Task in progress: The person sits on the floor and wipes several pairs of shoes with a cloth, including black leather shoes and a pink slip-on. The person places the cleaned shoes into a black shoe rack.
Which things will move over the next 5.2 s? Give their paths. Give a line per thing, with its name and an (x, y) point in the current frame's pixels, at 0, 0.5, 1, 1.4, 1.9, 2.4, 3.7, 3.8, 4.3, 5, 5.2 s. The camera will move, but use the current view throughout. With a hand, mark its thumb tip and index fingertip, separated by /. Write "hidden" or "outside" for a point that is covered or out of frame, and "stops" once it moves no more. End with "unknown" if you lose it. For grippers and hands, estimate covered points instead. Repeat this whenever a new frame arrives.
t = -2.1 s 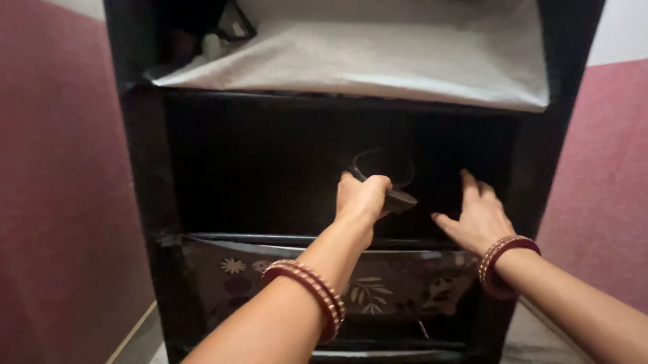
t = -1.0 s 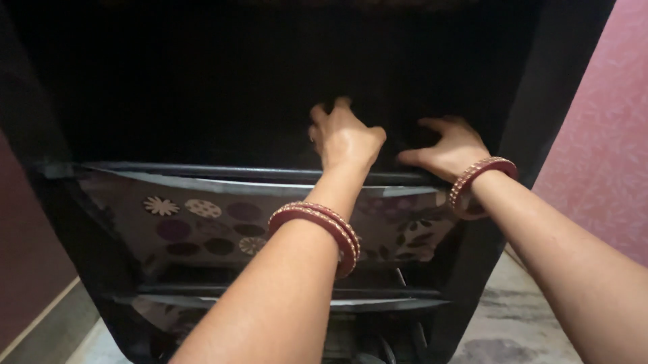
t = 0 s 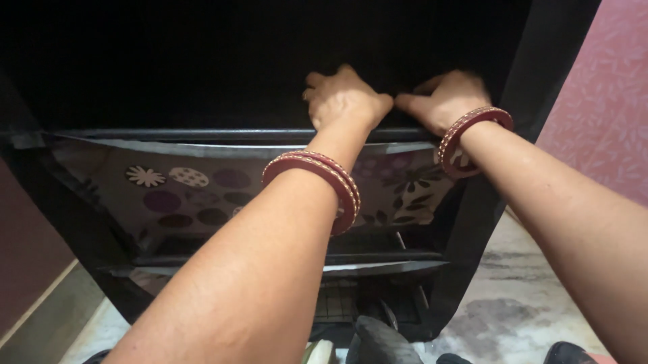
left hand: (387, 103)/(346, 82) (390, 100)/(353, 88) (385, 93)/(338, 74) (382, 93)/(341, 73) (388, 94)/(355, 86) (383, 76)/(353, 57) outside outside outside outside outside
right hand: (398, 100)/(421, 97) (399, 94)/(427, 100) (395, 95)/(431, 101) (403, 90)/(428, 84) (402, 96)/(428, 92) (411, 85)/(429, 68) outside outside outside outside outside

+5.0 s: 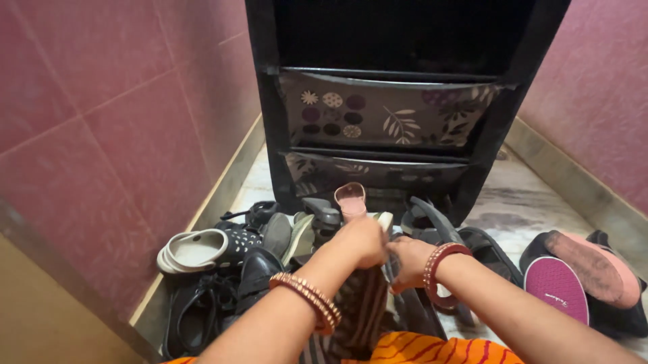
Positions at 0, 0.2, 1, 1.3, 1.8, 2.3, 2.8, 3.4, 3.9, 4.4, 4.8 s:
black and tan striped cloth: (356, 303) (387, 269) (478, 210) (481, 214) (469, 217) (477, 205) (487, 166) (440, 93) (526, 76) (555, 128) (427, 205)
dark brown leather loafer: (415, 308) (415, 308) (415, 308) (415, 308) (418, 279) (431, 275) (419, 203) (389, 163) (466, 154) (530, 276) (335, 297)
left hand: (380, 257)/(378, 248) (425, 218)/(424, 200) (423, 218)/(411, 214) (425, 248)/(418, 244) (424, 271)/(421, 270) (420, 248)/(421, 254) (406, 174)/(416, 163) (365, 111)/(366, 81) (391, 115)/(392, 163) (348, 81)/(451, 103) (248, 150)/(379, 140)
right hand: (393, 292)/(384, 246) (407, 293)/(398, 278) (513, 210)/(494, 195) (509, 197)/(492, 190) (501, 211)/(483, 200) (504, 197)/(489, 190) (518, 144)/(493, 135) (430, 81)/(417, 96) (504, 46)/(507, 57) (512, 85)/(503, 80) (444, 180)/(442, 174)

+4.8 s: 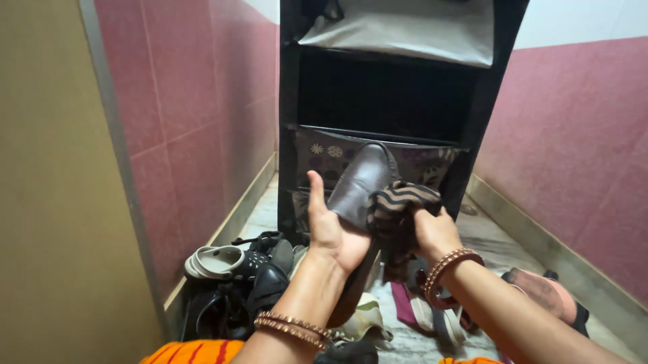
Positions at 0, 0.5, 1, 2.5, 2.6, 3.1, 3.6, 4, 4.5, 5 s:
black and tan striped cloth: (402, 210) (343, 226) (326, 231) (352, 217) (359, 212) (288, 259) (290, 251) (354, 235) (313, 271) (335, 298)
dark brown leather loafer: (359, 214) (299, 246) (289, 284) (309, 291) (318, 290) (270, 310) (273, 301) (282, 280) (265, 269) (262, 270)
left hand: (305, 171)/(375, 173) (275, 214)/(335, 202) (278, 228)/(336, 220) (317, 240)/(347, 238) (339, 252)/(357, 249) (352, 287)/(356, 271) (354, 278)/(354, 260) (336, 258)/(341, 251) (263, 230)/(287, 225) (242, 231)/(269, 218)
right hand: (415, 206)/(416, 205) (346, 232)/(361, 201) (326, 239)/(329, 222) (359, 227)/(355, 202) (368, 223)/(360, 201) (295, 267)/(280, 249) (301, 252)/(282, 241) (363, 216)/(350, 195) (320, 266)/(315, 246) (342, 260)/(346, 253)

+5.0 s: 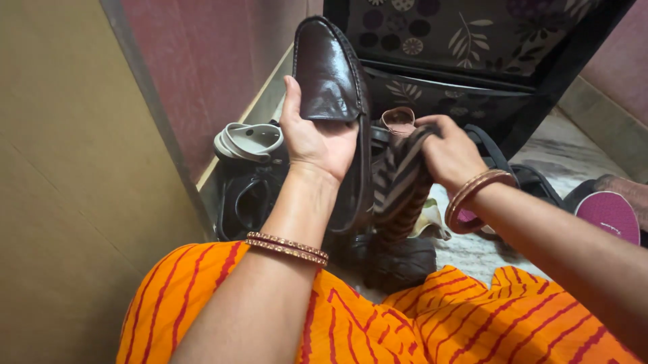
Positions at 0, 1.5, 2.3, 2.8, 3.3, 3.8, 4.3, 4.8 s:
black and tan striped cloth: (400, 180) (454, 169) (396, 51) (415, 52) (384, 58) (408, 52) (379, 90) (453, 84)
dark brown leather loafer: (334, 111) (463, 18) (395, 107) (392, 117) (372, 110) (384, 115) (380, 115) (424, 145)
left hand: (286, 75)/(322, 61) outside (336, 34)/(420, 38) (340, 46)/(428, 45) (308, 46)/(395, 46) (327, 51)/(420, 49) (319, 58)/(388, 72) (390, 72)/(469, 94)
right hand: (418, 132)/(419, 126) (470, 123)/(453, 117) (391, 72)/(408, 43) (410, 79)/(418, 46) (387, 86)/(400, 54) (408, 75)/(419, 46) (382, 125)/(393, 90) (463, 102)/(472, 69)

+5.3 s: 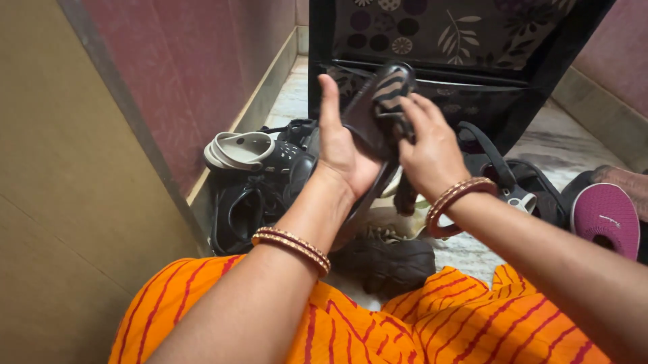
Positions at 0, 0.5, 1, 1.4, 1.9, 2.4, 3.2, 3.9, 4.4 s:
black and tan striped cloth: (393, 101) (358, 119) (432, 36) (390, 85) (389, 92) (295, 138) (370, 85) (398, 122) (433, 128)
dark brown leather loafer: (370, 131) (342, 106) (389, 115) (379, 141) (346, 148) (321, 161) (341, 92) (358, 99) (384, 156)
left hand: (316, 76)/(396, 75) (268, 76)/(339, 67) (350, 60)/(424, 70) (355, 73)/(412, 77) (402, 148)/(404, 142) (402, 162)/(412, 150) (324, 66)/(357, 60) (336, 59)/(363, 59) (407, 107)/(424, 121)
right hand: (406, 138)/(403, 100) (372, 168)/(369, 122) (441, 64)/(442, 25) (394, 102)/(387, 81) (398, 80)/(387, 73) (321, 136)/(291, 136) (393, 111)/(380, 77) (407, 131)/(408, 101) (444, 130)/(448, 103)

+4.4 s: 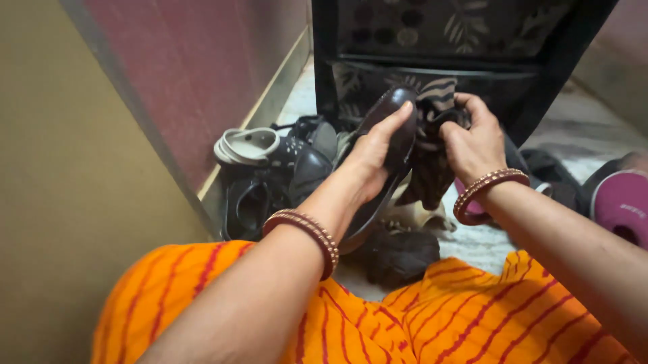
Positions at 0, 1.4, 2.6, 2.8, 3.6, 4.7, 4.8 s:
black and tan striped cloth: (435, 126) (386, 123) (372, 133) (378, 145) (378, 159) (380, 179) (376, 175)
dark brown leather loafer: (385, 157) (386, 217) (402, 214) (415, 213) (410, 216) stops
left hand: (406, 106)/(426, 120) (380, 110)/(368, 92) (371, 151)/(367, 107) (380, 166)/(381, 128) (398, 188)/(395, 184) (402, 209)/(399, 200) (399, 198)/(397, 192)
right hand: (447, 129)/(451, 100) (399, 170)/(406, 136) (424, 200)/(406, 175) (431, 200)/(410, 171) (431, 211)/(410, 177) stops

